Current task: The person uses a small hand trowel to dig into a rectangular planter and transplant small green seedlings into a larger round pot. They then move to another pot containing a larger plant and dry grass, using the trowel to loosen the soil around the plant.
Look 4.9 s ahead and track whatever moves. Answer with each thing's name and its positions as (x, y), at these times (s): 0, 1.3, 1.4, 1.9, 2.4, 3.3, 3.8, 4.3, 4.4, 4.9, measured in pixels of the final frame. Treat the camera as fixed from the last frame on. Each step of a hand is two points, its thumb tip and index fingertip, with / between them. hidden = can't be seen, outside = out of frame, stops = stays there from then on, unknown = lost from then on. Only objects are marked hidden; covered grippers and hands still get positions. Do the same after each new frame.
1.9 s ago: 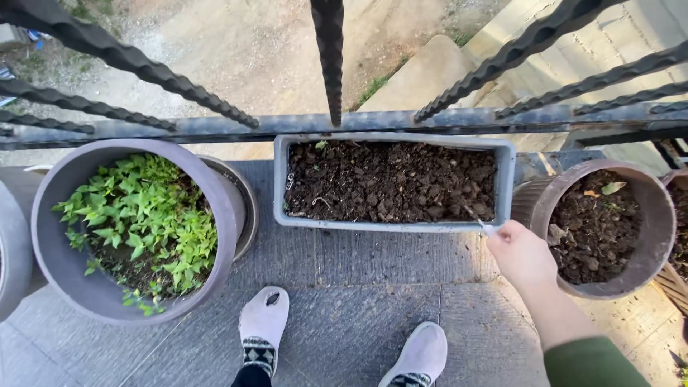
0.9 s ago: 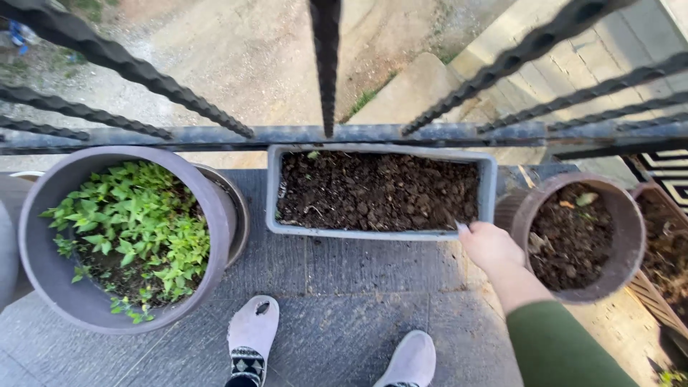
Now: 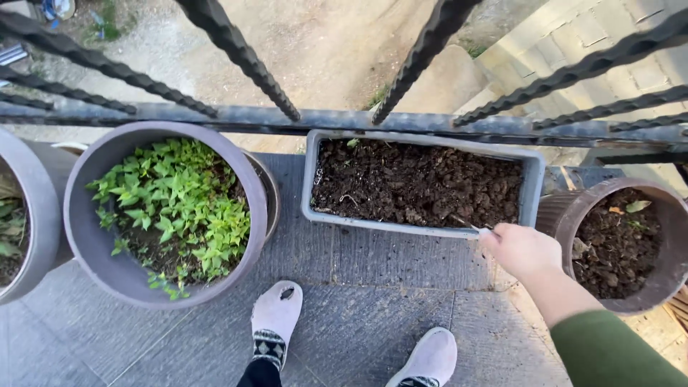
pink-handled knife used as a trowel: (479, 230) (473, 240) (476, 255) (497, 239) (486, 305) (241, 244) (236, 238) (230, 241) (232, 242) (229, 237)
left hand: (295, 288)/(295, 290) (297, 288)/(296, 289) (296, 291)/(296, 292) (295, 288)/(294, 286) (223, 296)/(222, 298) (220, 229)/(221, 220) (217, 230)/(224, 228) (206, 233)/(216, 232) stops
right hand: (489, 231)/(499, 253) (475, 249)/(473, 268) (475, 260)/(470, 293) (502, 276)/(516, 243) (501, 319)/(507, 306) (250, 250)/(264, 252) (231, 245)/(252, 243) (225, 252)/(248, 250) (227, 255)/(249, 253) (223, 248)/(242, 247)

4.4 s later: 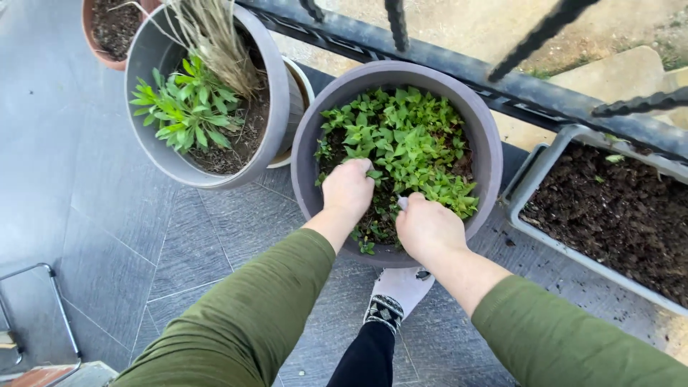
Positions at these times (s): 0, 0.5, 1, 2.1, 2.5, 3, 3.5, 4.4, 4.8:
pink-handled knife used as a trowel: (403, 201) (403, 195) (392, 193) (602, 232) (603, 223) (605, 214) (601, 197) (554, 251) (516, 237)
small green seedling: (374, 173) (370, 174) (367, 176) (457, 230) (551, 178) (557, 166) (562, 155) (589, 163) (589, 163)
left hand: (365, 178)/(372, 179) (361, 177)/(366, 177) (357, 181)/(364, 183) (436, 230)/(431, 232) (505, 174)/(502, 179) (504, 154)/(504, 155) (509, 167)/(524, 141) (348, 180)/(350, 185) (361, 150)/(355, 154)
right hand: (401, 214)/(414, 217) (400, 206)/(408, 209) (390, 201)/(403, 203) (630, 262)/(612, 232) (559, 206)/(548, 201) (626, 237)/(607, 221) (615, 218)/(604, 198) (573, 290)/(571, 259) (538, 279)/(537, 246)

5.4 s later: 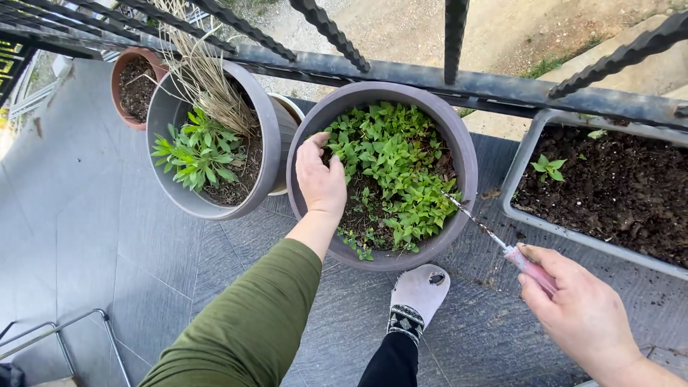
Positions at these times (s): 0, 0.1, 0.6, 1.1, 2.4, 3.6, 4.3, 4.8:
pink-handled knife used as a trowel: (502, 245) (501, 244) (502, 246) (499, 245) (558, 249) (674, 222) (675, 265) (635, 261)
small green seedling: hidden hidden hidden hidden (357, 182) (614, 189) (618, 201) (680, 210)
left hand: (333, 160)/(327, 137) (335, 169)/(334, 150) (339, 133)/(353, 165) (358, 165)/(367, 147) (358, 181)/(358, 177) (551, 190)/(559, 177) (557, 195)/(562, 181) (560, 245)/(555, 209)
right hand: (527, 282)/(525, 250) (528, 282)/(524, 251) (528, 283)/(522, 254) (525, 284)/(519, 253) (579, 289)/(578, 260) (684, 248)/(678, 240) (687, 297)/(680, 286) (646, 291)/(642, 278)

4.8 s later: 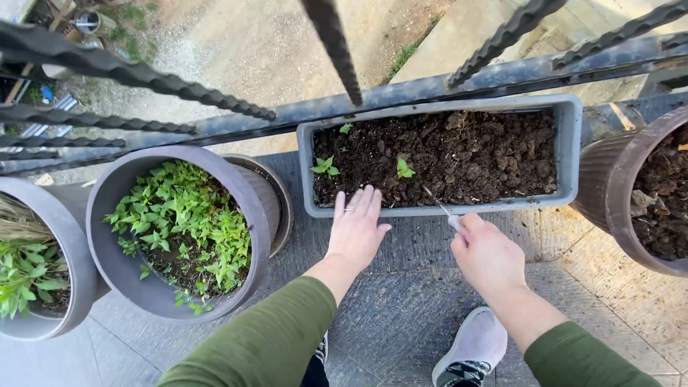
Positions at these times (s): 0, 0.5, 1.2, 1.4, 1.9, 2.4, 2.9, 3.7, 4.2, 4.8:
pink-handled knife used as a trowel: (448, 215) (449, 264) (417, 259) (419, 260) (416, 263) (416, 260) (434, 254) (455, 191) (530, 182) (514, 185)
small green seedling: hidden hidden hidden hidden hidden hidden (163, 236) (456, 152) (463, 162) (493, 176)
left hand: (389, 225)/(379, 195) (188, 266)/(193, 262) (193, 227)/(201, 203) (181, 228)/(203, 213) (176, 226)/(183, 223) (187, 225)/(193, 221) (178, 239)/(173, 229) (429, 164)/(436, 152) (432, 156)/(436, 161) (428, 191)/(433, 163)
right hand: (459, 237)/(460, 226) (467, 292)/(467, 274) (437, 287)/(435, 266) (441, 288)/(438, 267) (438, 291)/(437, 270) (438, 289)/(436, 270) (453, 283)/(456, 259) (455, 205)/(457, 200) (536, 210)/(534, 205) (520, 213)/(518, 203)

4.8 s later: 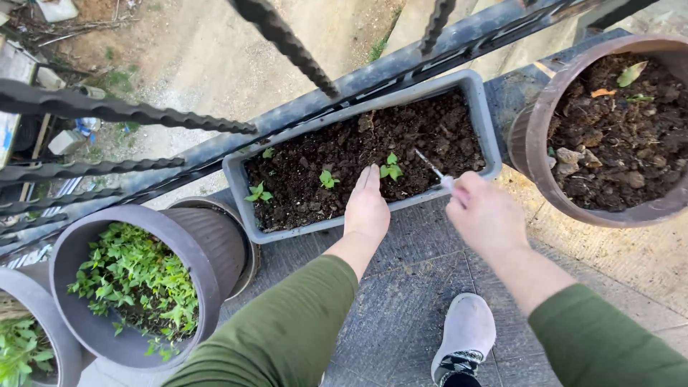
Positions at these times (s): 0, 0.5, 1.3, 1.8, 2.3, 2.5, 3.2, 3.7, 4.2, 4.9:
pink-handled knife used as a trowel: (443, 178) (419, 179) (332, 195) (386, 241) (311, 267) (308, 268) (306, 270) (325, 267) (422, 245) (446, 185)
left hand: (375, 196)/(374, 168) (371, 226)/(361, 196) (341, 224)/(299, 199) (264, 322)/(258, 326) (190, 301)/(193, 291) (182, 287)/(180, 263) (200, 272)/(202, 270) (183, 279)/(183, 287) (140, 321)/(147, 322) (409, 174)/(406, 176)
right hand: (451, 206)/(452, 196) (439, 211)/(435, 195) (345, 209)/(344, 205) (400, 275)/(403, 255) (328, 294)/(333, 278) (325, 294)/(330, 276) (323, 297)/(327, 279) (344, 293)/(347, 278) (442, 282)/(446, 252) (453, 204)/(455, 205)

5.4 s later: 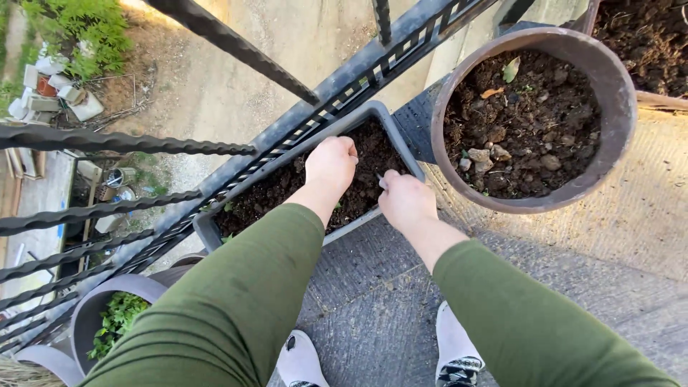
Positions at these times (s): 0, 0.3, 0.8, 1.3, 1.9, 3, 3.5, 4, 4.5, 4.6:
pink-handled knife used as a trowel: (383, 183) (354, 205) (426, 196) (413, 184) (409, 182) (418, 194) (424, 174) (428, 194) (417, 198) (415, 192)
small green seedling: hidden hidden (359, 184) (359, 184) (359, 184) (372, 173) (364, 148) (375, 172) stops
left hand: (351, 156)/(351, 163) (358, 161)/(360, 171) (330, 160)/(334, 163) (364, 209)/(340, 183) (365, 215)/(344, 190) (362, 177)/(369, 152) (369, 177)/(375, 153) (377, 211)/(364, 180) (360, 203)/(358, 178) (359, 199)/(363, 172)
right hand: (386, 193)/(388, 189) (361, 222)/(361, 214) (438, 212)/(438, 207) (427, 207)/(429, 198) (423, 193)/(427, 195) (438, 202)/(434, 198) (446, 185)/(444, 185) (444, 214)/(447, 205) (434, 222)/(435, 211) (431, 211)/(430, 201)

